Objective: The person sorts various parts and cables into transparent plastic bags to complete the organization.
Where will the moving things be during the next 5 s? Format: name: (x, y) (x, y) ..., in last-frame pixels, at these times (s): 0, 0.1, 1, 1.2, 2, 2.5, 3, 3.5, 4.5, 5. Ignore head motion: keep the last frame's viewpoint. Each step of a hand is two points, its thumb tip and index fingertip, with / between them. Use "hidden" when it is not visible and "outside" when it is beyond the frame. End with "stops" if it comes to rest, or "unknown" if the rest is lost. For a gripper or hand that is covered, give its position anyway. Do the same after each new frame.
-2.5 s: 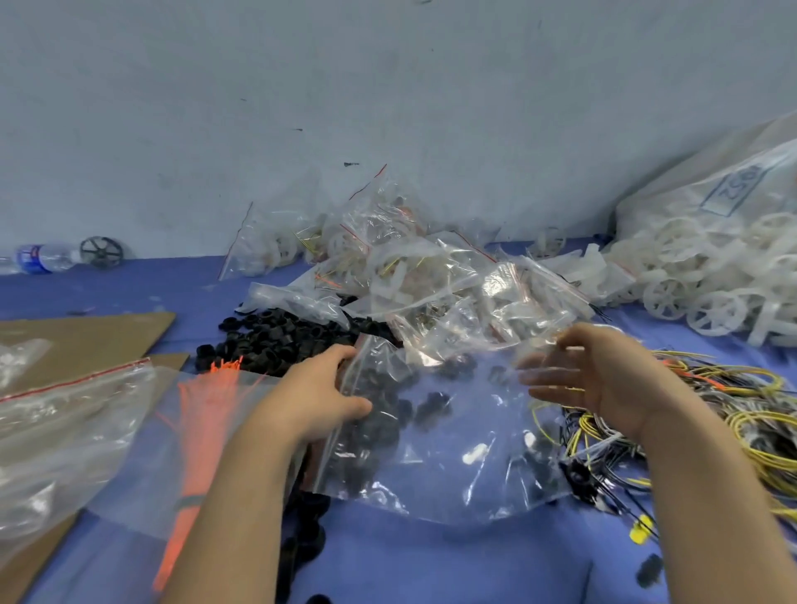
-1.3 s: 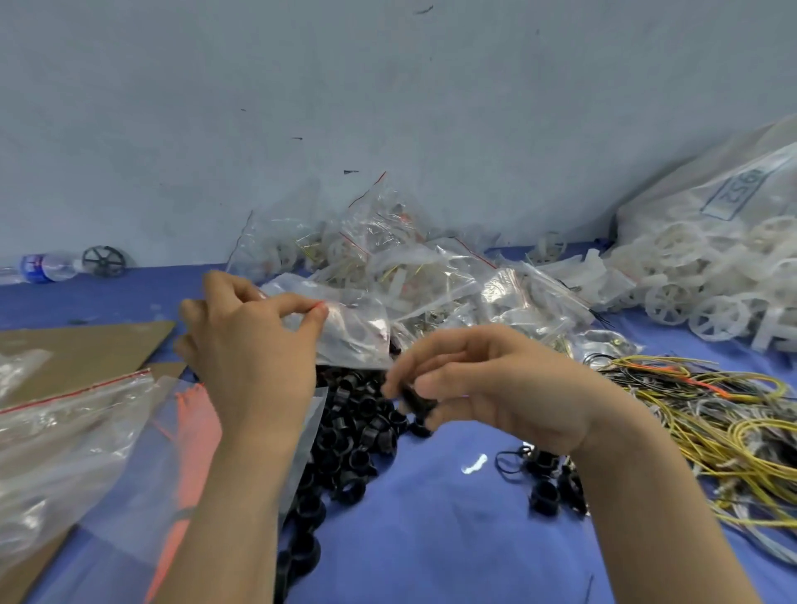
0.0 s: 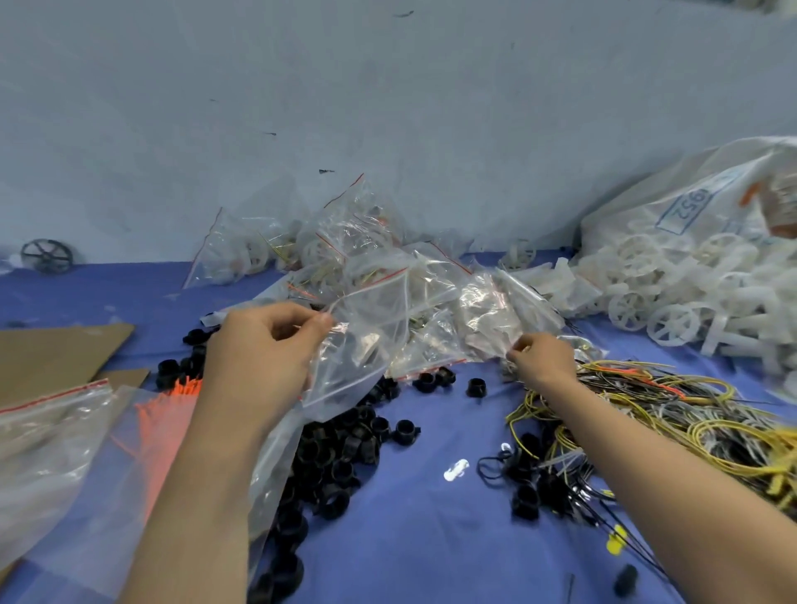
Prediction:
clear zip bag with red seal: (355, 349) (350, 343) (461, 329) (461, 351) (487, 369) (482, 367) (497, 370) (498, 370) (509, 370) (517, 380)
small packet of metal parts: (517, 364) (515, 354) (450, 373) (463, 397) (472, 443) (474, 445) (482, 450) (487, 440) (495, 444) (489, 451)
bunch of orange, yellow and gray wires: (635, 377) (635, 377) (635, 377) (635, 377) (635, 377) (644, 381) (788, 337) (632, 366) (695, 442) (655, 443)
left hand: (328, 309)/(337, 321) (322, 307)/(331, 319) (439, 291)/(452, 324) (456, 298)/(475, 325) (437, 303)/(457, 338) (438, 305)/(455, 337) (454, 309)/(465, 337) (462, 316)/(470, 341) (477, 321)/(478, 346) (475, 327)/(496, 355)
right hand: (513, 350)/(513, 354) (522, 314)/(525, 321) (480, 269)/(468, 301) (438, 290)/(426, 319) (594, 273)/(590, 292) (634, 372)/(632, 352) (746, 290)/(736, 265) (634, 371)/(608, 356) (688, 324)/(669, 302) (626, 439)/(618, 432)

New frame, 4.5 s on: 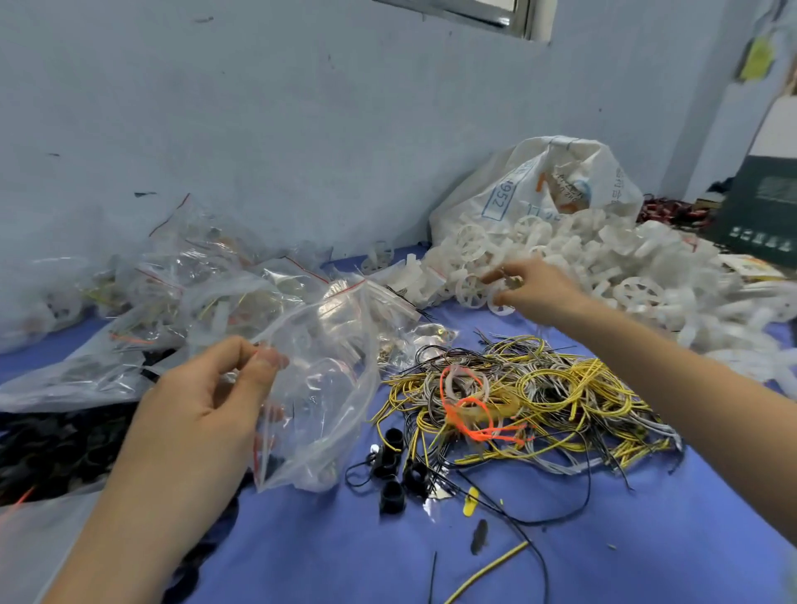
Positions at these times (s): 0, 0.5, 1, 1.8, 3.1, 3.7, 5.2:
clear zip bag with red seal: (318, 386) (333, 393) (344, 398) (352, 386) (333, 411) (362, 425) hidden
small packet of metal parts: (311, 466) (313, 472) (315, 474) hidden (307, 490) hidden hidden
bunch of orange, yellow and gray wires: (476, 408) (468, 413) (463, 419) (414, 342) (422, 310) hidden hidden
left hand: (268, 347)/(288, 369) (283, 350)/(306, 374) (298, 356)/(312, 397) (400, 380)/(378, 413) (295, 391)/(335, 366) (321, 401)/(357, 336) unknown
right hand: (497, 299)/(482, 282) (467, 409)/(462, 405) (467, 435)/(471, 411) (391, 354)/(410, 341) (434, 284)/(369, 234) (414, 298)/(395, 283) unknown

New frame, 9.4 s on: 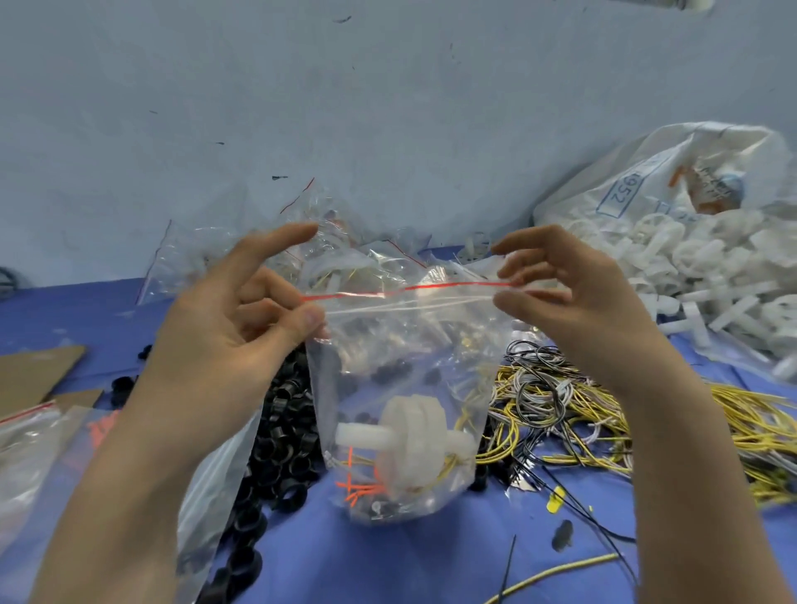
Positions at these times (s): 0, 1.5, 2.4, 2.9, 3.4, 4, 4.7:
clear zip bag with red seal: (405, 392) (418, 429) (413, 428) (415, 440) (417, 445) (398, 440) (422, 421)
bunch of orange, yellow and gray wires: (365, 483) (371, 500) (383, 495) (382, 505) (379, 509) (366, 508) (352, 510)
white plastic spoked wheels: (411, 441) (419, 461) (427, 454) (427, 463) (426, 470) (412, 471) (397, 472)
left hand: (332, 310)/(326, 226) (401, 344)/(396, 361) (418, 346)/(402, 361) (412, 356)/(402, 363) (418, 370)/(423, 372) (380, 362)/(337, 372) (381, 318)/(347, 377)
right hand: (489, 294)/(492, 253) (397, 354)/(394, 351) (424, 339)/(431, 337) (422, 360)/(429, 368) (429, 370)/(439, 377) (433, 355)/(506, 359) (410, 442)/(376, 414)

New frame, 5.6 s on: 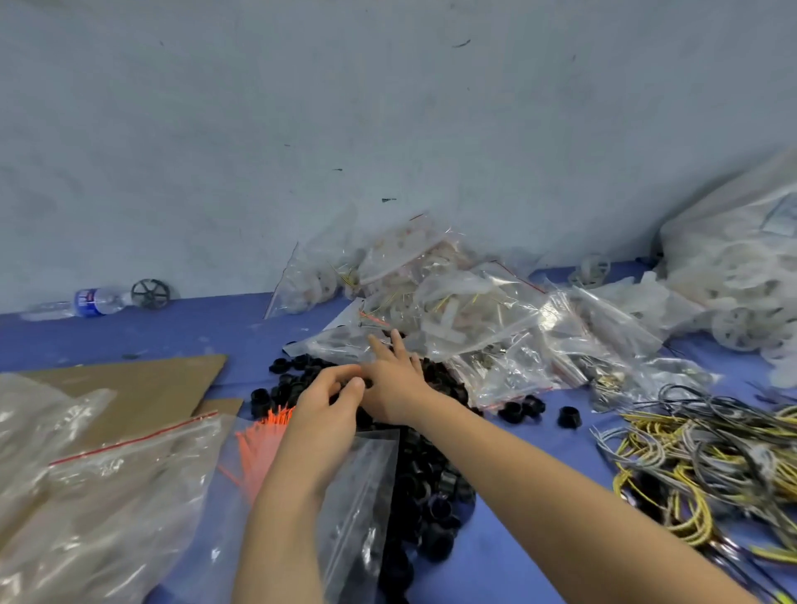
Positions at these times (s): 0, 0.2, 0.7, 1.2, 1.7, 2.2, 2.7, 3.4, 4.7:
clear zip bag with red seal: (342, 339) (340, 318) (482, 297) (454, 341) (475, 422) (541, 434) (545, 408) (596, 443) (470, 384)
black plastic cap: (533, 406) (533, 406) (533, 406) (554, 412) (577, 419) (634, 364) (637, 347) (654, 328) hidden
left hand: (355, 371)/(370, 362) (349, 370)/(347, 355) (366, 328)/(389, 352) (347, 313)/(379, 332) (428, 394)/(439, 380) (489, 395)/(530, 370) (519, 397)/(556, 388) (633, 460)/(599, 508) (444, 338)/(441, 340)
right hand: (360, 385)/(349, 371) (381, 322)/(372, 316) (625, 337)/(626, 323) (556, 417)/(530, 395) (558, 401)/(554, 397) (628, 348)/(619, 374) (644, 337)/(625, 356) (667, 314)/(644, 312) (604, 395)/(612, 380)

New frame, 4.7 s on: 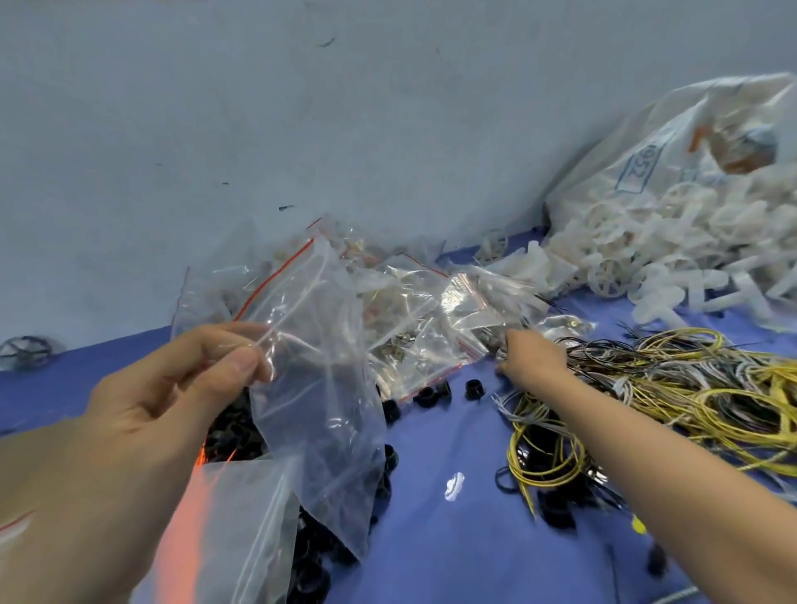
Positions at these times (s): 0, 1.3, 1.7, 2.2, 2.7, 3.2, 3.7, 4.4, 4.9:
clear zip bag with red seal: (318, 392) (452, 355) (409, 372) (388, 388) (402, 378) (390, 369) (501, 441) (535, 454) (568, 462)
small packet of metal parts: (501, 342) hidden (420, 496) (419, 506) (449, 514) (418, 483) (544, 597) outside outside
bunch of yellow, black and gray wires: (545, 451) (545, 451) (546, 451) (553, 454) (572, 434) (691, 298) (629, 303) (751, 272) outside
left hand: (261, 357)/(276, 357) (489, 372)/(483, 404) (423, 354)/(422, 347) (367, 331)/(377, 327) (370, 331)/(384, 329) (347, 343)/(361, 390) (482, 370)/(481, 369) (534, 461)/(547, 427) (597, 510)/(605, 481)
right hand: (504, 362)/(509, 346) (443, 258)/(450, 280) (507, 412)/(520, 401) (524, 339)/(532, 355) (529, 403)/(557, 414) (628, 336)/(628, 351) (621, 283)/(608, 254) (619, 251)/(596, 245) (613, 232)/(639, 220)

